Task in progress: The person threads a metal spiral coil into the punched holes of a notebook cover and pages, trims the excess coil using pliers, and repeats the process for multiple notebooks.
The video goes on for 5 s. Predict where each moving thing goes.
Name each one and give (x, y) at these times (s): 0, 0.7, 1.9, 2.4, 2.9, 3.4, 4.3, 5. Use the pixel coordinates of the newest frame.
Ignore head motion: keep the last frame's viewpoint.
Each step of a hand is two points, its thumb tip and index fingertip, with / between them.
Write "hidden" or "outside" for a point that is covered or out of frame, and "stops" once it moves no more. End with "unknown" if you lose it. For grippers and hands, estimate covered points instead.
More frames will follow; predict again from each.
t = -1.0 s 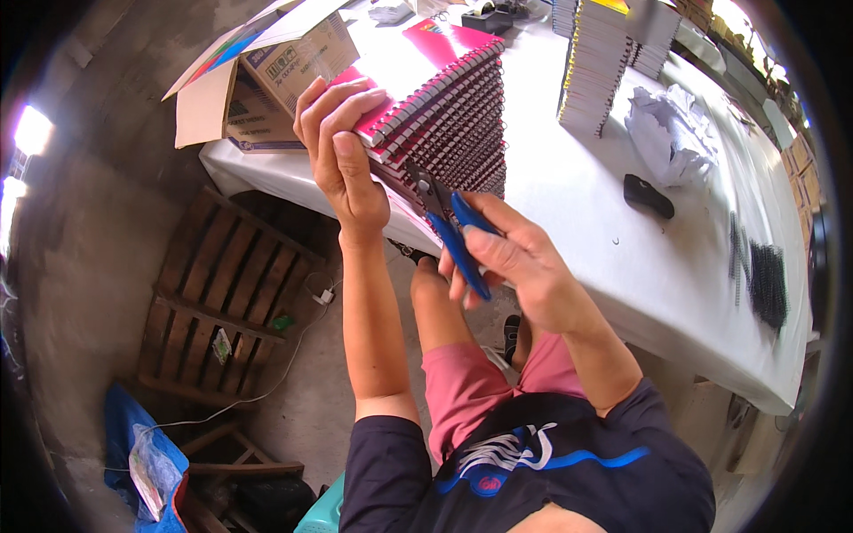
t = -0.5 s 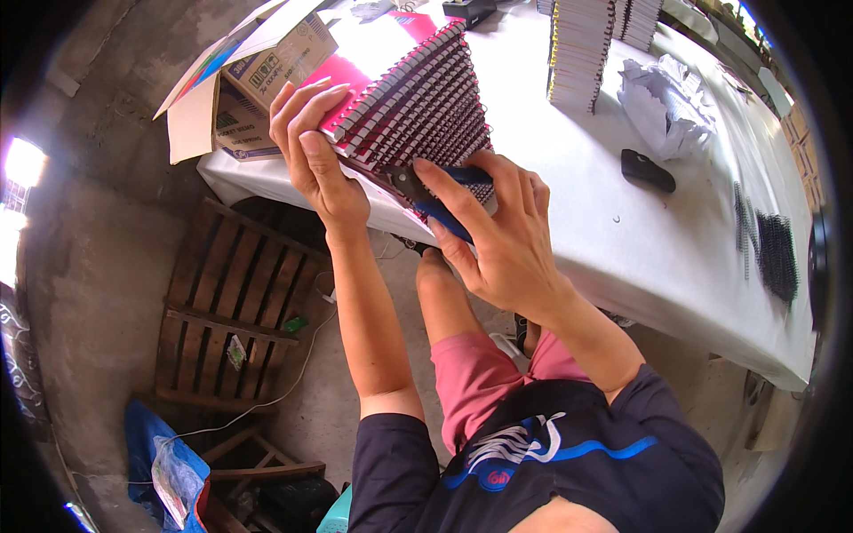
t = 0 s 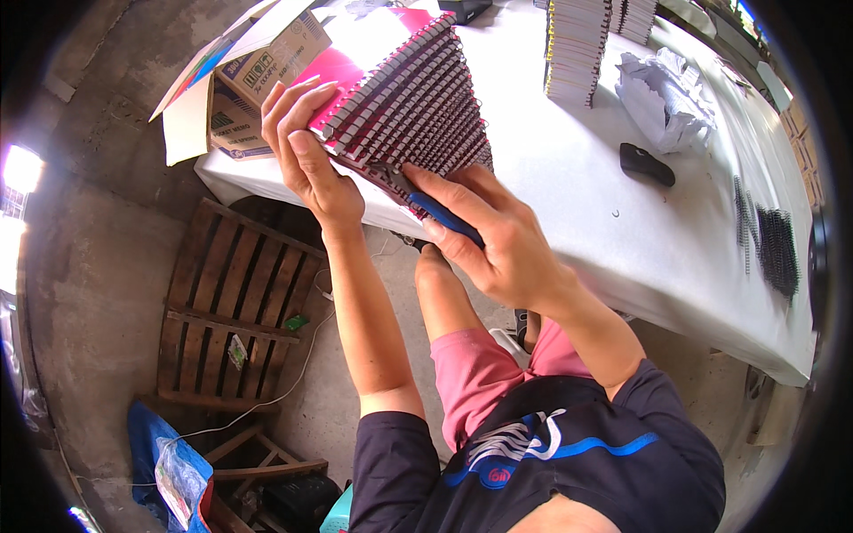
blue-handled pliers: (429, 205) (425, 213) (444, 214) (444, 222) (440, 221) (442, 216) (437, 222) (441, 226)
left hand: (293, 135)/(333, 88) (292, 138)/(333, 88) (286, 144)/(325, 89) (282, 142)/(323, 85) (276, 147)/(312, 86) (267, 144)/(308, 87) (258, 146)/(299, 88) (256, 150)/(296, 92)
right hand: (433, 228)/(416, 174) (431, 241)/(413, 195) (444, 239)/(438, 182) (442, 243)/(434, 195) (438, 240)/(425, 198) (443, 241)/(439, 191) (438, 246)/(432, 198) (440, 250)/(436, 201)

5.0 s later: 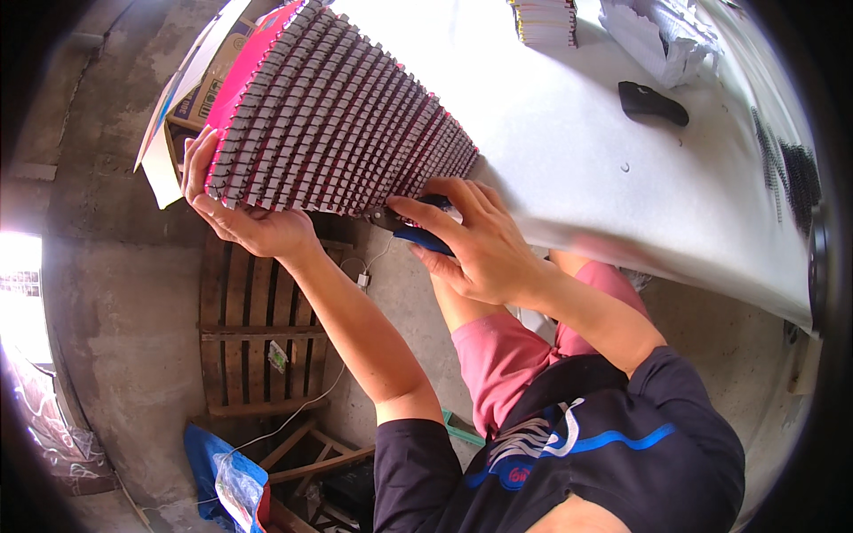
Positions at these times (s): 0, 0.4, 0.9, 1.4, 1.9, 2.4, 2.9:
blue-handled pliers: (413, 227) (409, 226) (416, 227) (427, 232) (415, 240) (424, 225) (434, 239)
right hand: (420, 250)/(399, 202) (419, 250)/(395, 210) (431, 244)/(403, 203) (432, 253)/(415, 207) (423, 267)/(405, 229) (436, 244)/(415, 203) (430, 259)/(421, 216)

